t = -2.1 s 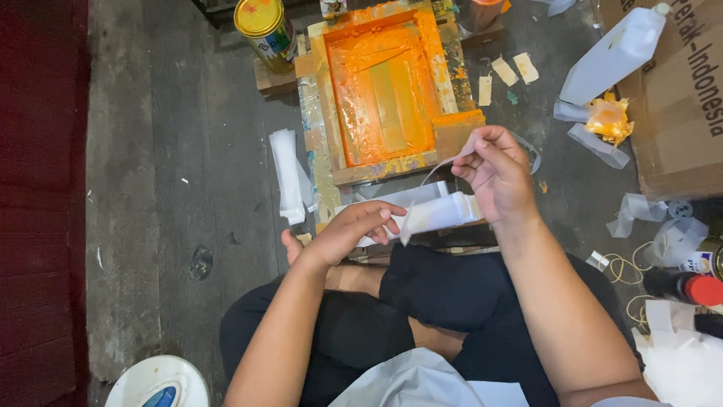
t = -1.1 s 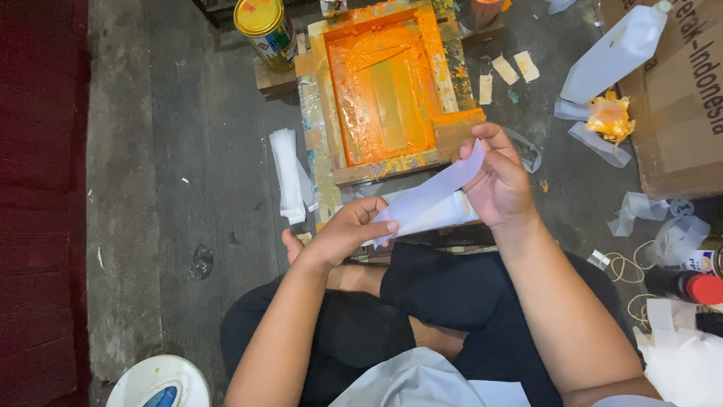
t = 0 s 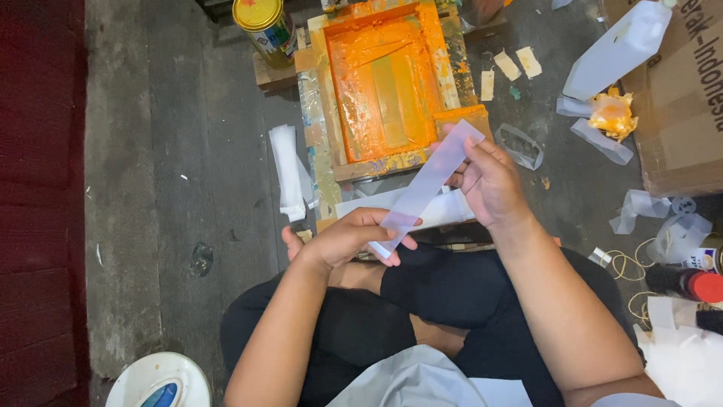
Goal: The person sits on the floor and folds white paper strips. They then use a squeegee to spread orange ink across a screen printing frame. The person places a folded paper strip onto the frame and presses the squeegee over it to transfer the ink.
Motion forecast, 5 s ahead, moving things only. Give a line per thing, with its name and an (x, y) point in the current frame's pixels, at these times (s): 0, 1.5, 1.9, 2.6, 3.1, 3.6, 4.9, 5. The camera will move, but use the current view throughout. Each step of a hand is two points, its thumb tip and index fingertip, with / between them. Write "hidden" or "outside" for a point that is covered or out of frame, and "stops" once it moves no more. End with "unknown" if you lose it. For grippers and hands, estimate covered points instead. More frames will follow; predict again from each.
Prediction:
translucent white paper strip: (427, 184) (422, 170) (424, 170) (416, 167) (431, 173) (432, 179) (428, 186) (428, 185)
left hand: (396, 235)/(416, 226) (380, 241)/(411, 210) (379, 243)/(413, 205) (391, 231)/(409, 206) (392, 206)/(408, 217) (394, 214)/(405, 221) (392, 224)/(405, 229) (392, 225)/(407, 229)
right hand: (469, 141)/(448, 128) (397, 211)/(398, 187) (393, 224)/(389, 173) (387, 232)/(387, 179) (395, 209)/(392, 179) (404, 184)/(404, 176) (458, 135)/(450, 140) (456, 135)/(450, 139)

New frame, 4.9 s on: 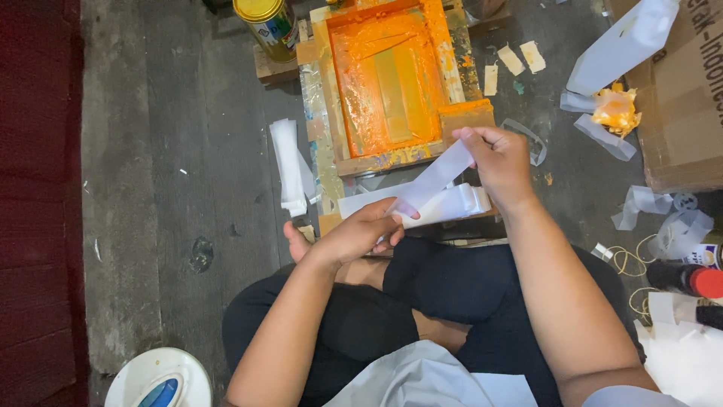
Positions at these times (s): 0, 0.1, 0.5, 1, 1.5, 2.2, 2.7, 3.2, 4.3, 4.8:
translucent white paper strip: (434, 180) (433, 179) (429, 177) (381, 198) (340, 136) (371, 165) (373, 189) (366, 150) (390, 120) (387, 121)
wooden screen printing frame with orange ink: (387, 84) (387, 84) (387, 84) (387, 84) (387, 84) (387, 75) (386, 48) (378, 23) stops
wooden squeegee: (467, 119) (467, 119) (467, 119) (457, 144) (457, 111) (466, 77) (476, 39) outside outside outside
left hand: (397, 219)/(410, 223) (397, 219)/(412, 224) (390, 215)/(408, 215) (372, 218)/(389, 198) (340, 179)/(353, 175) (355, 204)/(364, 208) (353, 222)/(362, 229) (372, 169)/(363, 186) (426, 192)/(412, 162) (405, 179)/(396, 171)
right hand: (464, 129)/(456, 133) (463, 128)/(456, 132) (462, 122)/(457, 128) (423, 174)/(434, 136) (434, 164)/(430, 119) (437, 156)/(426, 114) (441, 108)/(448, 78) (438, 53)/(437, 30) (442, 50)/(439, 25) (441, 57)/(440, 30)

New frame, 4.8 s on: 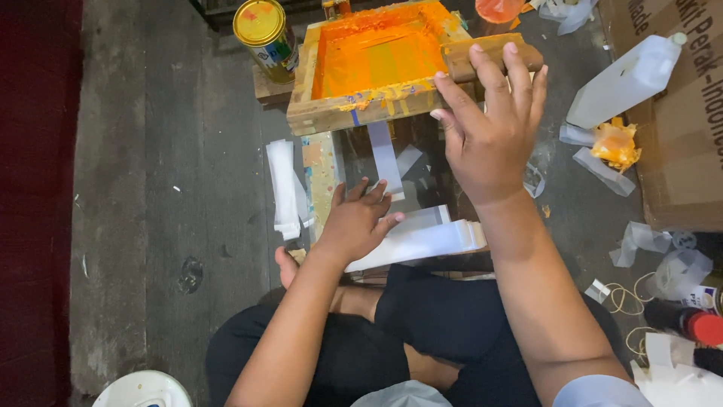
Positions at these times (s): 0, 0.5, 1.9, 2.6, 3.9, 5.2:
wooden screen printing frame with orange ink: (380, 63) (381, 64) (381, 67) (380, 68) (380, 80) (385, 96)
wooden squeegee: (490, 57) (493, 58) (492, 61) (493, 62) (477, 82) (463, 129)
left hand: (400, 215)/(392, 203) (403, 227)/(395, 198) (404, 225)/(399, 199) (346, 184)/(315, 158) (349, 176)/(311, 144) (353, 186)/(349, 156)
right hand: (440, 101)/(440, 77) (440, 100)/(439, 78) (441, 105)/(441, 82) (440, 105)/(441, 84) (430, 130)/(451, 89) (439, 178)/(434, 119)

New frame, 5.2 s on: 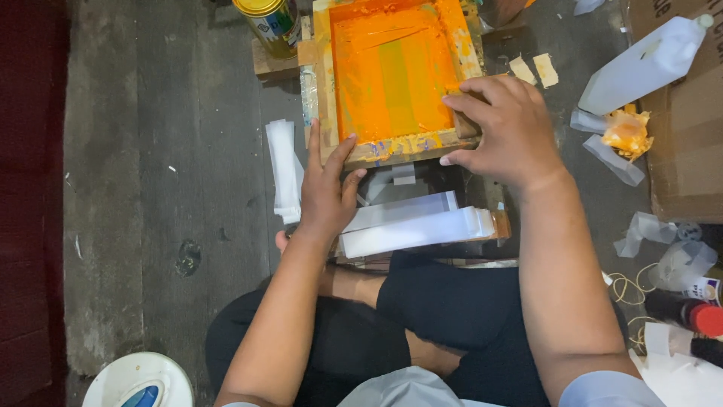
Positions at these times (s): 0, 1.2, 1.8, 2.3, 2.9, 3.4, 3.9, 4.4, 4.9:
wooden screen printing frame with orange ink: (395, 72) (396, 90) (394, 90) (394, 89) (394, 90) (394, 91) stops
wooden squeegee: (477, 111) (460, 135) (457, 138) (456, 137) (457, 137) (460, 135) (472, 119) (425, 96) (404, 104)
left hand: (359, 169)/(355, 137) (361, 193)/(362, 171) (360, 192)/(362, 171) (364, 192)/(361, 170) (365, 192)/(362, 170) (368, 190)/(361, 167) (364, 173)/(338, 132) (361, 168)/(340, 134) (360, 169)/(335, 133)
right hand: (448, 162)/(447, 99) (448, 183)/(432, 126) (448, 182)/(430, 130) (446, 183)/(432, 130) (444, 186)/(431, 130) (438, 166)/(434, 115) (476, 136)/(455, 117) (434, 110)/(415, 106) (416, 115)/(396, 102)

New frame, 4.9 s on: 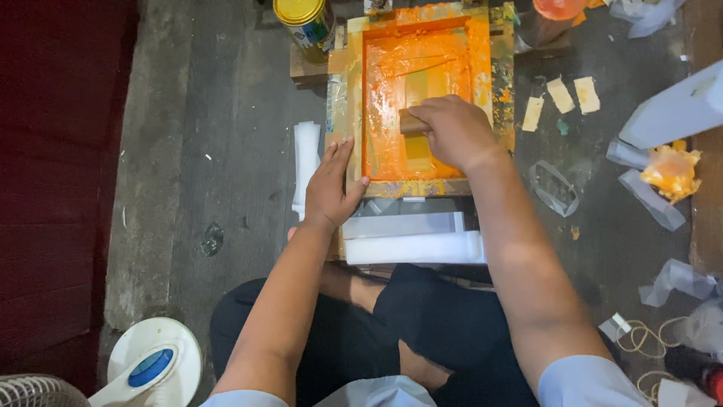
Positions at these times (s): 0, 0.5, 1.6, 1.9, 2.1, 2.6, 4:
wooden squeegee: (420, 120) (422, 170) (416, 170) (414, 120) (418, 121) (413, 169) (416, 108)
right hand: (431, 132)/(413, 117) (429, 180)/(420, 173) (426, 177)/(412, 165) (426, 129)/(404, 116) (429, 130)/(409, 117) (424, 177)/(411, 167) (429, 120)/(409, 97)

